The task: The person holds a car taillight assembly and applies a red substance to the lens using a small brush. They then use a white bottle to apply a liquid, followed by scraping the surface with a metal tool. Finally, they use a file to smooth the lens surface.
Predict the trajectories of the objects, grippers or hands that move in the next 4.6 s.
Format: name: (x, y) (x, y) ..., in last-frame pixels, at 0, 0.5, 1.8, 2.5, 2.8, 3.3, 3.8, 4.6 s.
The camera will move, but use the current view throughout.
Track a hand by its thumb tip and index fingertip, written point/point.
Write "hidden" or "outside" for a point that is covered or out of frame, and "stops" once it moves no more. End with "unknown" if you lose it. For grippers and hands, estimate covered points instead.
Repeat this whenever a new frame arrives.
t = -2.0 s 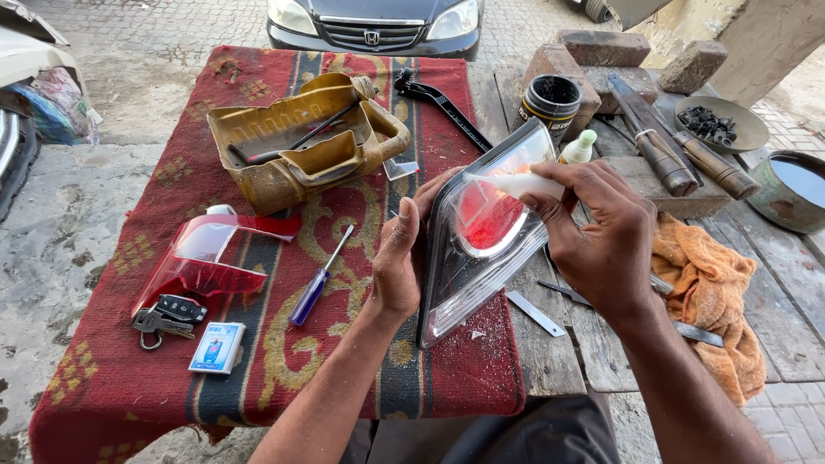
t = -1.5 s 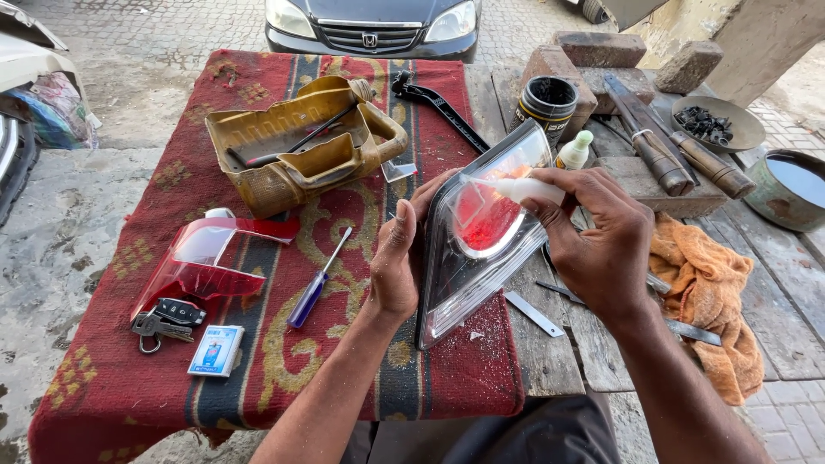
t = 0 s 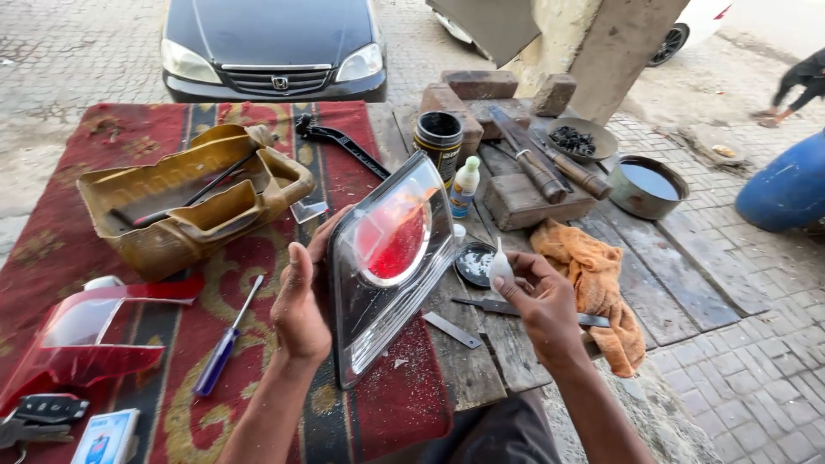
small white glue bottle: (500, 268) (511, 287) stops
flat metal scraper blade: (451, 330) (451, 330) (441, 323) (434, 322) (434, 323) (434, 323) (385, 247) hidden
left hand: (290, 250)/(354, 215) (294, 248)/(338, 207) (291, 247)/(348, 213) (294, 246)/(346, 211) (295, 245)/(346, 212) (300, 245)/(346, 208) (312, 246)/(357, 211) (359, 295)/(348, 209)
right hand: (490, 282)/(501, 259) (508, 300)/(524, 277) (450, 335)/(449, 318) (462, 330)/(445, 329) (454, 328)/(443, 320) (449, 329)/(442, 327) (395, 252)/(392, 245) (360, 226)/(351, 222)

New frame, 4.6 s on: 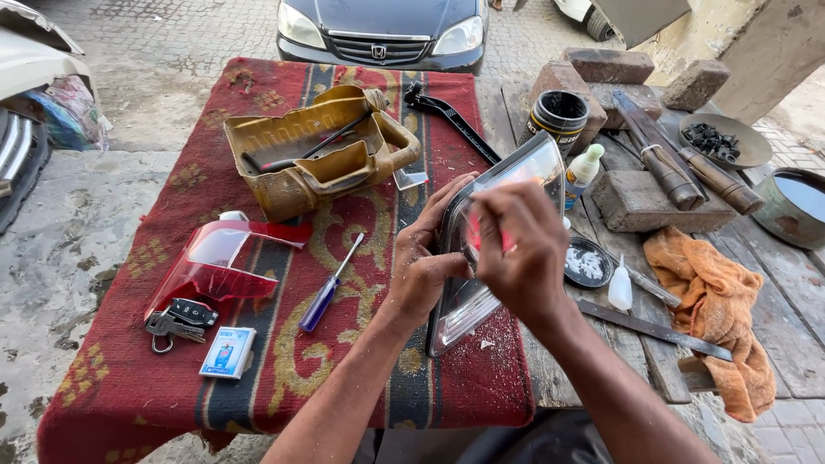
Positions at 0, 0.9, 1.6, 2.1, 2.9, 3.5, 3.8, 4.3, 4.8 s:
flat metal scraper blade: hidden hidden (463, 224) (473, 219) (475, 202) (476, 188) (476, 191) (477, 195) (478, 199)
right hand: (480, 201)/(472, 194) (463, 215)/(460, 215) (462, 229)/(461, 227) (476, 225)/(472, 221) (462, 226)/(455, 220) (488, 197)/(477, 191) (463, 221)/(451, 216) (470, 218)/(463, 213) (484, 207)/(476, 200)

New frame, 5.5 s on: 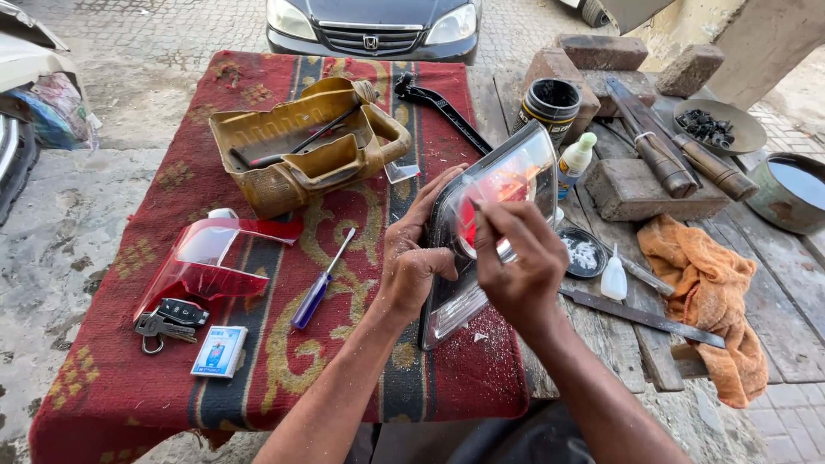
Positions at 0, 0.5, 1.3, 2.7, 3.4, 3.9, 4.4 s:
flat metal scraper blade: (476, 204) (469, 199) (457, 191) (502, 188) (499, 190) (484, 219) (470, 226)
left hand: (448, 273)/(457, 172) (448, 274)/(457, 175) (449, 275)/(458, 175) (449, 274)/(458, 173) (455, 275)/(459, 175) (463, 235)/(458, 175) (442, 210)/(460, 174)
right hand: (480, 214)/(476, 211) (464, 214)/(457, 211) (469, 193)/(458, 192) (510, 195)/(507, 185) (501, 201)/(502, 191) (488, 225)/(489, 215) (468, 237)/(468, 228)

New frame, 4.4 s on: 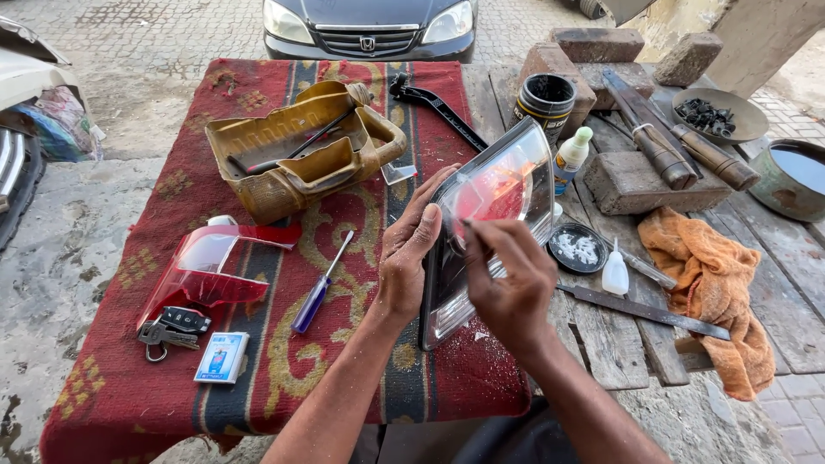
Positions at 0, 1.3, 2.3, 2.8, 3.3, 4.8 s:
flat metal scraper blade: (465, 224) (457, 238) (457, 241) (471, 228) (457, 240) (465, 238)
right hand: (465, 235)/(464, 227) (458, 255)/(457, 243) (456, 258)/(454, 247) (476, 236)/(473, 229) (459, 258)/(456, 248) (466, 252)/(462, 243)

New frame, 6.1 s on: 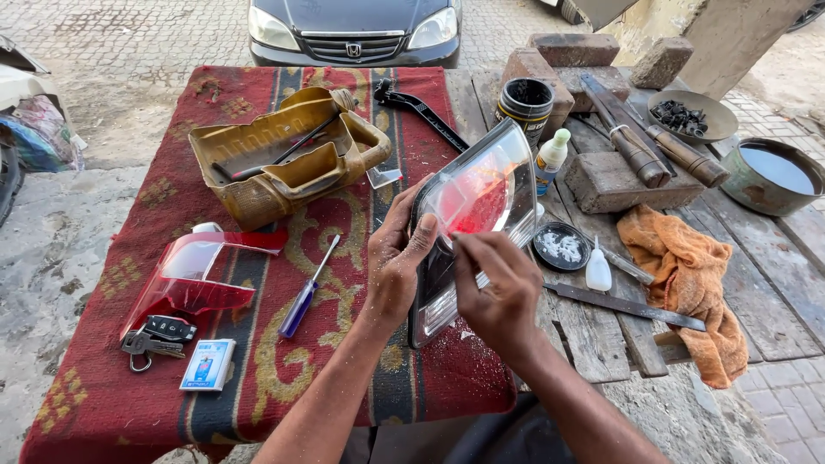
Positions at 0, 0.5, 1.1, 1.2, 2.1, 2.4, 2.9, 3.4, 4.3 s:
car taillight assembly: (472, 231) (471, 230) (469, 231) (470, 231) (469, 233) (468, 233) (455, 232) (463, 216) (472, 219)
flat metal scraper blade: (454, 236) (450, 234) (469, 208) (448, 226) (471, 199) (521, 196) (508, 248) (503, 238) (495, 222)
left hand: (433, 217)/(434, 181) (426, 215)/(430, 181) (425, 215)/(429, 181) (427, 214)/(431, 181) (429, 216)/(431, 179) (440, 220)/(434, 181) (436, 212)/(417, 188) (374, 189)/(409, 170) (453, 166)/(446, 183)
right hand: (455, 247)/(450, 239) (452, 248)/(447, 240) (472, 219)/(470, 211) (451, 241)/(444, 232) (471, 208)/(469, 203) (517, 203)/(517, 196) (506, 255)/(503, 257) (526, 191)/(523, 190) (501, 226)/(501, 222)

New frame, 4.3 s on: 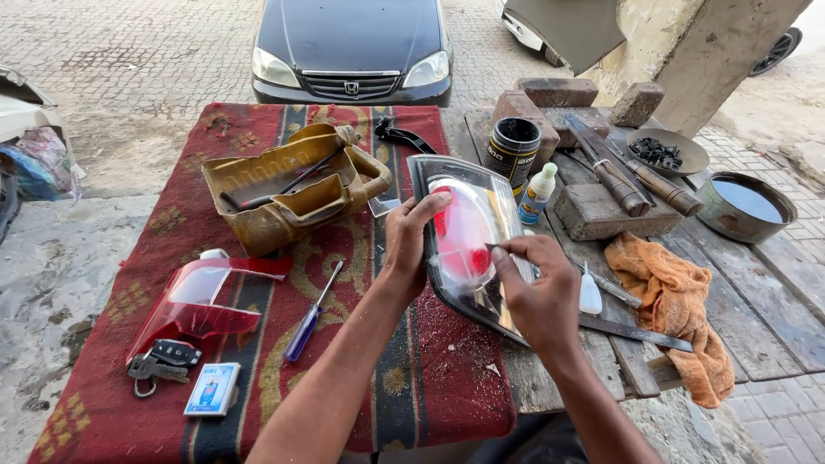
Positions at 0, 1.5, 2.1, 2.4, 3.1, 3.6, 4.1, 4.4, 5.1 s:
car taillight assembly: (472, 245) (422, 214) stops
flat metal scraper blade: (492, 247) (444, 266) (444, 272) (441, 274) (446, 275) (459, 274) (452, 280) (459, 264) (426, 260)
left hand: (454, 196)/(447, 212) (394, 179)/(377, 185) (400, 183)/(378, 188) (394, 187)/(374, 190) (392, 188)/(372, 192) (386, 196)/(369, 193) (394, 186)/(372, 192) stops
right hand: (498, 251)/(499, 248) (449, 272)/(446, 268) (446, 282)/(441, 277) (445, 283)/(439, 278) (450, 283)/(445, 279) (460, 286)/(461, 278) (456, 287)/(452, 284) (465, 273)/(461, 270) (430, 267)/(425, 263)

